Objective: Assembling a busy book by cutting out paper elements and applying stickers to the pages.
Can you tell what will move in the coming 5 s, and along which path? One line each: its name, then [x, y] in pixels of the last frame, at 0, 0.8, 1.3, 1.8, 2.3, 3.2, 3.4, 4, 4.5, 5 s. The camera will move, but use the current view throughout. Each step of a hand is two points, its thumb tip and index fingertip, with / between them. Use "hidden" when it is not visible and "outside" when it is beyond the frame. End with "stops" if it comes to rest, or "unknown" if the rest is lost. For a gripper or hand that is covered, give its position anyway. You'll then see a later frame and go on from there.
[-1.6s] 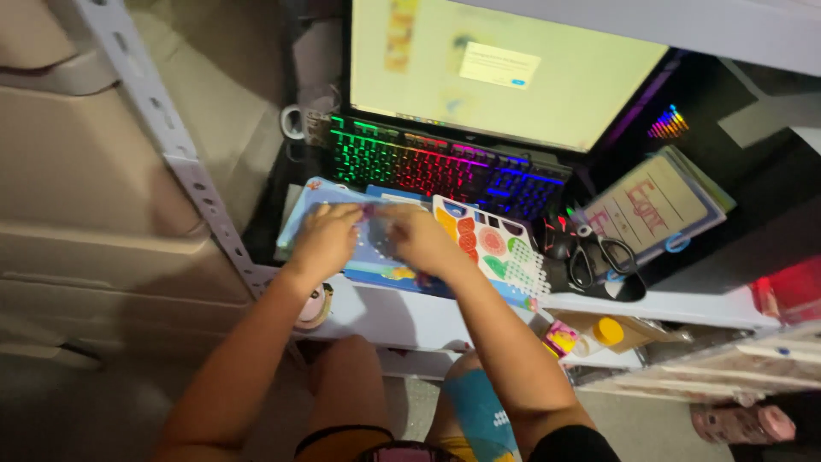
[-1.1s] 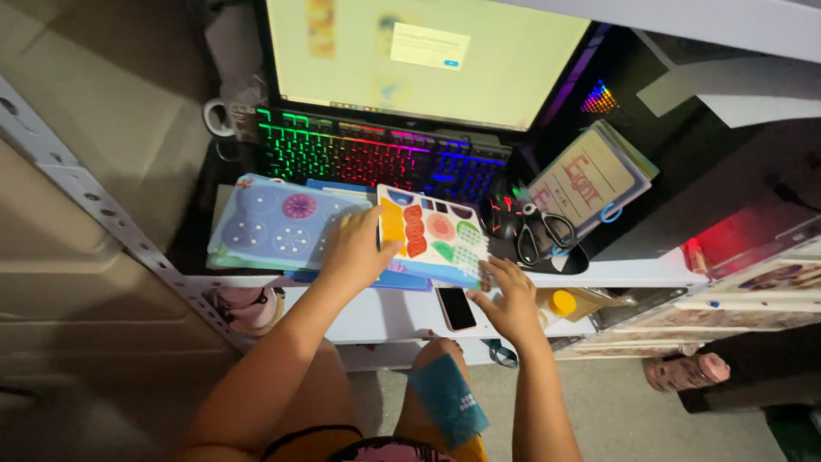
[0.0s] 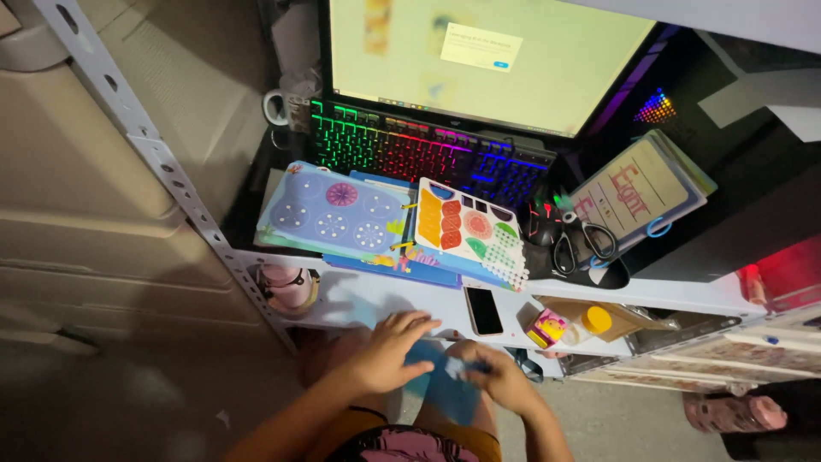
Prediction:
blue plastic backing sheet: [443, 381] [452, 337] [450, 332] [456, 332] [462, 335] [540, 294] [548, 288] [532, 316] [479, 358] [452, 337]
sheet of white adhesive dots: [505, 258] [505, 258] [505, 258] [505, 258] [505, 258] [505, 258] [532, 252] [520, 264] stops
left hand: [426, 364]/[438, 324] [439, 325]/[446, 305] [443, 331]/[447, 313] [448, 327]/[453, 312] [454, 332]/[461, 313] [467, 301]/[470, 257] [464, 300]/[468, 255] [471, 307]/[476, 264] [476, 357]/[483, 337] [438, 341]/[442, 319]
right hand: [467, 378]/[466, 369] [455, 327]/[452, 321] [453, 333]/[450, 330] [461, 336]/[456, 333] [470, 340]/[471, 336] [533, 297]/[537, 297] [547, 290]/[550, 291] [544, 321]/[551, 308] [491, 351]/[488, 348] [449, 338]/[446, 338]

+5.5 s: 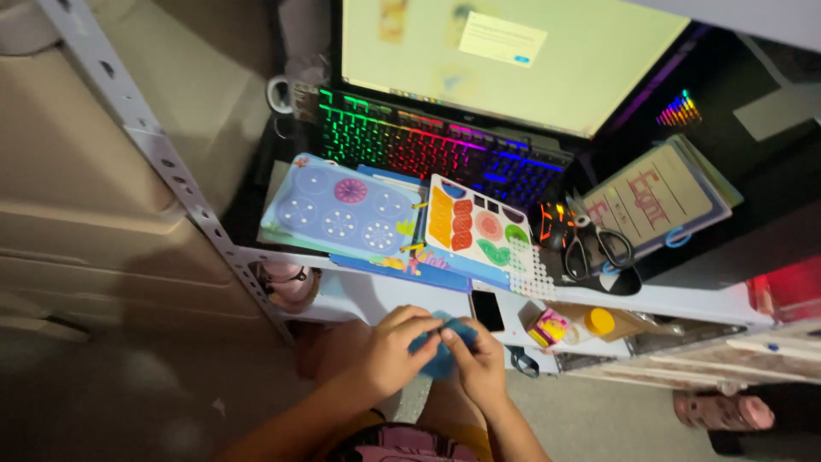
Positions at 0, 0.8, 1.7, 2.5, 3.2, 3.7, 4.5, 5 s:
blue plastic backing sheet: [439, 346] [447, 342] [413, 332] [414, 331] [415, 331] [414, 336] [418, 340] [393, 330]
left hand: [437, 342]/[440, 323] [433, 330]/[435, 325] [294, 213]/[292, 212] [298, 210]/[296, 213] [298, 225]/[302, 222] [409, 332]/[411, 300] [412, 330]/[416, 323] [354, 285]/[352, 283]
right hand: [447, 337]/[444, 339] [444, 334]/[447, 336] [447, 337]/[451, 338] [445, 338]/[447, 340] [443, 340]/[445, 341] [431, 330]/[436, 330] [426, 329]/[421, 324] [425, 330]/[419, 327]

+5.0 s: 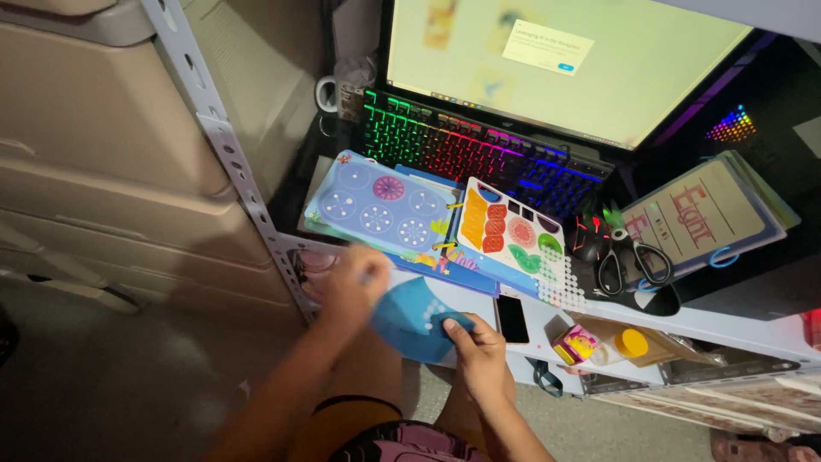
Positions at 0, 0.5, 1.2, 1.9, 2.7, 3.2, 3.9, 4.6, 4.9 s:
blue plastic backing sheet: [418, 322] [419, 317] [419, 318] [452, 343] [447, 345] [452, 349] [442, 360] [427, 343] [429, 340]
left hand: [385, 274]/[383, 272] [335, 216]/[335, 211] [329, 230]/[333, 225] [447, 325]/[455, 312] [444, 331]/[453, 321] [448, 333]/[456, 321] [444, 335]/[451, 321] [406, 305]/[404, 301] [329, 205]/[327, 202]
right hand: [449, 324]/[444, 321] [457, 324]/[451, 323] [459, 325]/[454, 322] [458, 328]/[455, 326] [450, 338]/[456, 326] [455, 339]/[465, 327] [450, 338]/[458, 326] stops

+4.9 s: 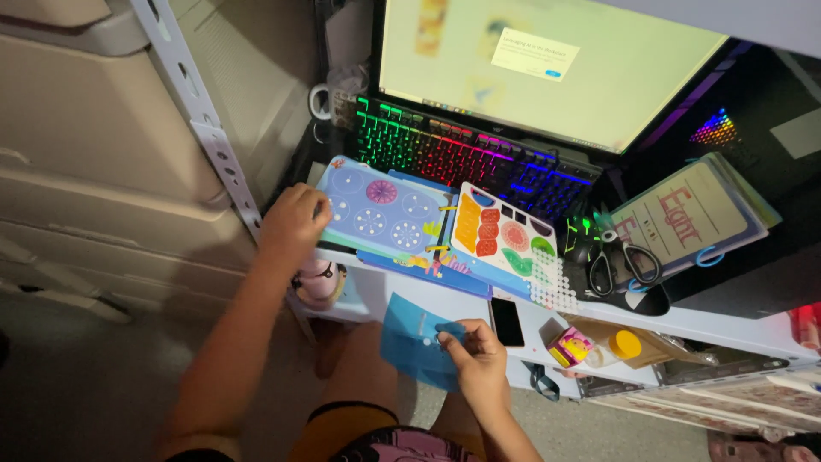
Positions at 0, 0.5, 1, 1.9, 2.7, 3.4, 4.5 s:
blue plastic backing sheet: [423, 341] [428, 339] [429, 337] [442, 336] [454, 328] [444, 340] [430, 327]
left hand: [324, 209]/[322, 206] [325, 201]/[323, 200] [327, 206]/[322, 206] [441, 323]/[451, 287] [444, 333]/[447, 321] [428, 337]/[427, 332] [316, 211]/[316, 206]
right hand: [443, 339]/[450, 332] [446, 337]/[452, 332] [447, 337]/[452, 331] [471, 316]/[467, 306] [454, 333]/[463, 321] [442, 339]/[452, 338] [451, 337]/[462, 333]

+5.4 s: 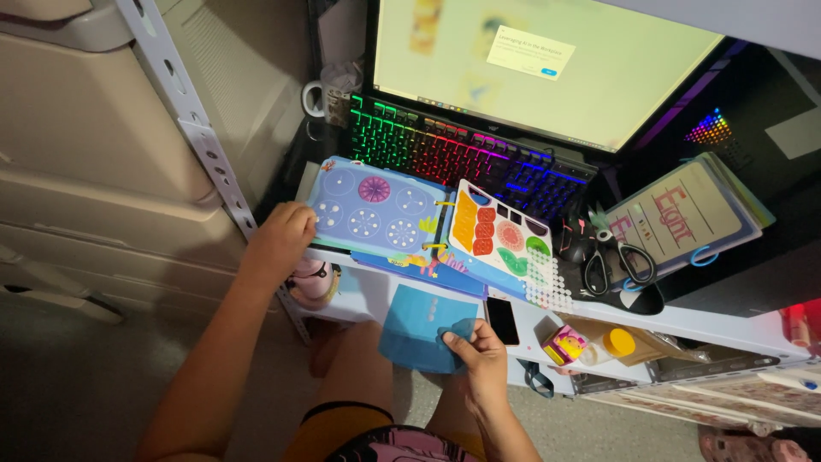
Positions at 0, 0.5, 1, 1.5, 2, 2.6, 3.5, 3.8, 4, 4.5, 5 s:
blue plastic backing sheet: [427, 330] [427, 329] [434, 340] [479, 416] stops
fruit sticker sheet: [498, 232] [498, 232] [498, 232] [498, 232] [498, 232] [498, 235] [472, 198] [501, 236] [499, 237] [489, 241] [493, 240]
blue ring-bound busy book: [426, 228] [428, 228] [436, 223] [440, 219] [435, 224] [431, 224] [425, 221] stops
left hand: [310, 226]/[309, 221] [313, 237]/[314, 224] [320, 240]/[320, 229] [485, 249]/[456, 201] [469, 227]/[451, 203] [476, 208]/[467, 189] [399, 183]/[393, 167] [428, 222]/[425, 205] [429, 228]/[426, 211] [531, 298]/[535, 275] [516, 296]/[521, 288]
right hand: [449, 338]/[458, 333] [448, 338]/[458, 332] [468, 340]/[472, 335] [505, 419]/[517, 406] [574, 309]/[564, 316] [559, 295]/[562, 302] [580, 290]/[610, 281] [546, 271]/[545, 266] [539, 272]/[537, 269] [533, 294]/[529, 287] [536, 300]/[526, 295]

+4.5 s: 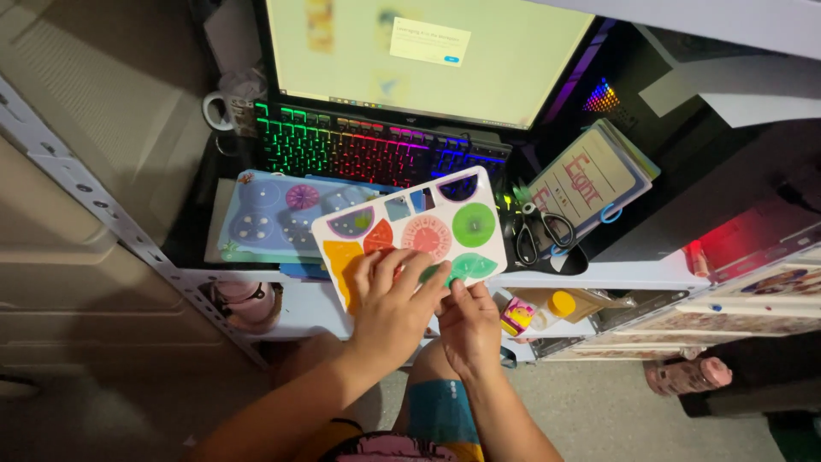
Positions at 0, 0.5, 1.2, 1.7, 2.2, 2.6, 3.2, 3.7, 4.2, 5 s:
fruit sticker sheet: [410, 239] [413, 237] [451, 249] [447, 253] [445, 255] [444, 255] [423, 262] [433, 276] [414, 274] [412, 299]
small green wedge sticker: hidden [444, 284] [242, 229] [244, 240] [248, 241] [251, 244] [248, 239] [245, 232] stops
left hand: [454, 287]/[452, 264] [437, 288]/[439, 280] [230, 231]/[233, 226] [234, 236]/[241, 228] [239, 241]/[242, 236] [241, 243]/[245, 239] [266, 281]/[259, 240] [380, 317]/[383, 284] [418, 327]/[427, 298] [255, 223]/[257, 221]
right hand: [461, 282]/[457, 275] [464, 287]/[455, 284] [490, 287]/[483, 285] [488, 290]/[479, 288] [487, 291]/[478, 290] [484, 292]/[476, 290] [467, 298]/[461, 295] [440, 312]/[453, 280] [435, 316]/[438, 293] [446, 310]/[445, 304]

